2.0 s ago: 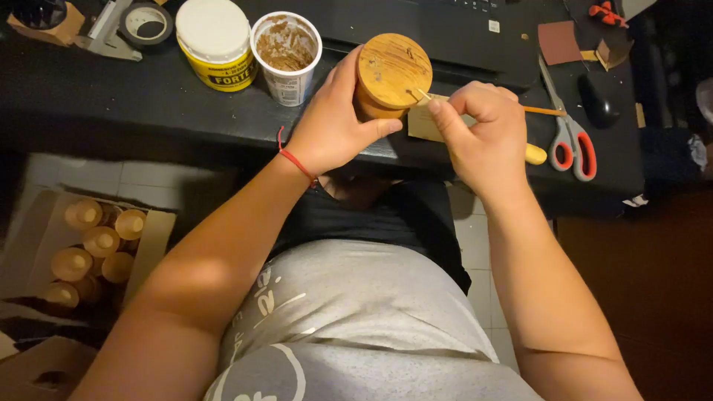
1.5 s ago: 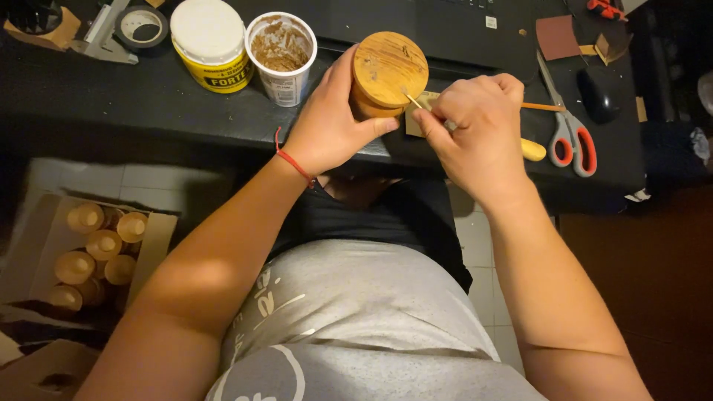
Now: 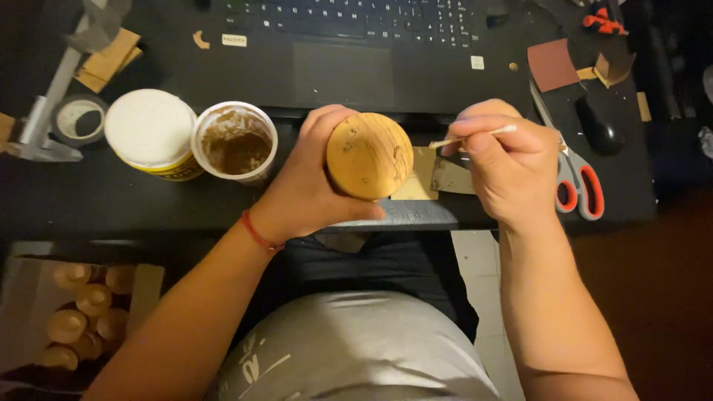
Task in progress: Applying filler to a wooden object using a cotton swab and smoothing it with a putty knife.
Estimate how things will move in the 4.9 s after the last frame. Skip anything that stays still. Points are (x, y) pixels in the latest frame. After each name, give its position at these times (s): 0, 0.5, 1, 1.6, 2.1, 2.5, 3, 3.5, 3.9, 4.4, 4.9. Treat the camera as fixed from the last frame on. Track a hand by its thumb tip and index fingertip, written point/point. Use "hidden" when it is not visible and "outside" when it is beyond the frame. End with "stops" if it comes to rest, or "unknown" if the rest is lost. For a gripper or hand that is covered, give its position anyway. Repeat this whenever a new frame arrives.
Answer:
cotton swab: (474, 136) (443, 140) (423, 167) (423, 156) (412, 165) (417, 156) (409, 169) (423, 164) (414, 165) (414, 157) (413, 166)
left hand: (380, 217)/(359, 118) (371, 196)/(347, 103) (377, 201)/(349, 102) stops
right hand: (473, 136)/(455, 130) (436, 139)/(433, 138) (413, 167)/(413, 163) (415, 153)/(416, 152) (400, 158)/(401, 165) (409, 148)/(410, 154) (394, 162)/(399, 170) (419, 158)/(425, 162) (403, 159)/(405, 163) (404, 149)/(408, 159) (401, 159)/(406, 167)

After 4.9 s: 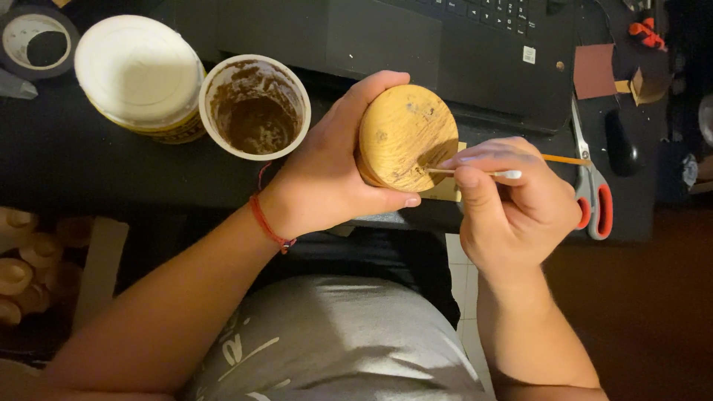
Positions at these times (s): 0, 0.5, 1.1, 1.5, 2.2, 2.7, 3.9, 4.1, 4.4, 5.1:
cotton swab: (474, 172) (467, 161) (467, 179) (454, 208) (470, 189) (464, 195) (478, 187) (474, 187) (486, 183) (502, 182)
right hand: (464, 163)/(462, 170) (452, 149)/(448, 167) (460, 176)/(456, 176) (450, 217)/(446, 205) (471, 171)/(475, 207) (464, 180)/(469, 213) (478, 172)/(483, 202) (471, 170)/(479, 202) (483, 161)/(499, 205) (498, 155)/(515, 204)

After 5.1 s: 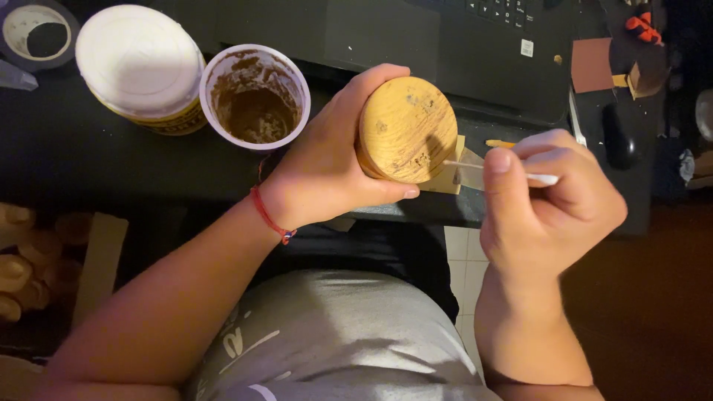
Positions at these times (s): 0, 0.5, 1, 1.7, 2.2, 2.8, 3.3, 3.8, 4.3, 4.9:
cotton swab: (500, 170) (474, 168) (461, 156) (477, 149) (471, 154) (472, 152) (472, 158) (472, 155) (473, 157) (484, 152)
right hand: (496, 144)/(513, 193) (464, 141)/(489, 191) (451, 147)/(458, 169) (484, 145)/(486, 151) (472, 148)/(468, 164) (472, 141)/(469, 164) (476, 151)/(468, 165) (471, 145)/(463, 165) (478, 151)/(466, 166) (491, 142)/(466, 159)

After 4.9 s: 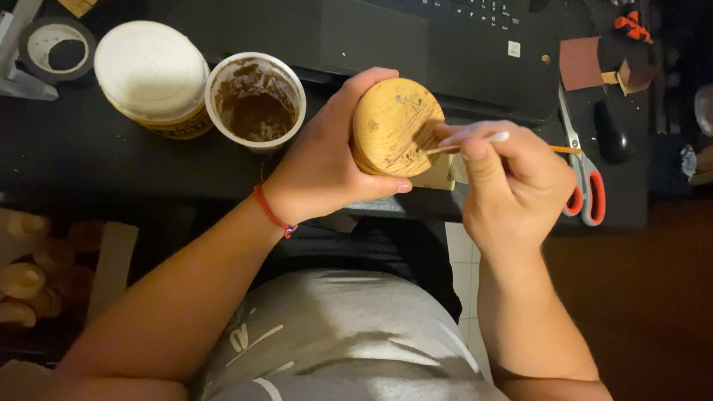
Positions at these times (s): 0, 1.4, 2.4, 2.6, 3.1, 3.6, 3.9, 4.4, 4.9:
round wooden cup: (399, 128) (398, 129) (403, 136) (401, 144) stops
cotton swab: (467, 144) (453, 146) (485, 181) (448, 204) (435, 179) (441, 174) (450, 182) (460, 175) (444, 171)
left hand: (407, 191)/(395, 77) (407, 190)/(394, 79) (407, 191)/(397, 74) (409, 203)/(395, 79) (411, 200)/(396, 100) stops
right hand: (471, 134)/(452, 152) (450, 137)/(443, 147) (480, 182)/(486, 182) (441, 207)/(453, 211) (455, 189)/(442, 181) (458, 192)/(447, 178) (464, 190)/(450, 180) (480, 181)/(459, 178) (460, 188)/(451, 173)

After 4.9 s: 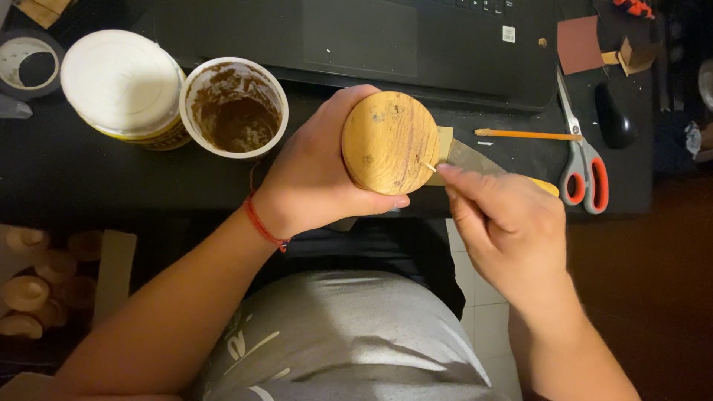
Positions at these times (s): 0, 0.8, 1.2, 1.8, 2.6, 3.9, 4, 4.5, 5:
cotton swab: (436, 170) (437, 167) (433, 166) (455, 150) (455, 157) (460, 146) (462, 143) (466, 150) (463, 152)
right hand: (454, 187)/(443, 172) (469, 176)/(451, 169) (468, 156)/(445, 163) (454, 141)/(455, 153) (461, 150)/(455, 156) (469, 130)/(483, 157) (466, 129)/(481, 149) (474, 133)/(473, 147) (459, 148)/(455, 148)

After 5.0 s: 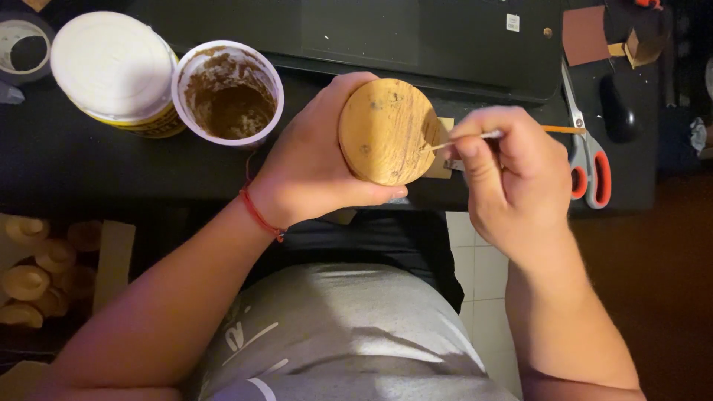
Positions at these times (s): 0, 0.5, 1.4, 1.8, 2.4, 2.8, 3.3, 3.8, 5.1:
cotton swab: (466, 140) (485, 128) (428, 175) (437, 166) (432, 163) (442, 174) (437, 165) (442, 159) (443, 155)
right hand: (462, 136)/(457, 137) (489, 111)/(512, 132) (446, 186)/(435, 175) (456, 181)/(447, 171) (448, 185)/(438, 168) (462, 182)/(446, 176) (454, 185)/(444, 170) (458, 165)/(454, 159) (460, 158)/(455, 161)

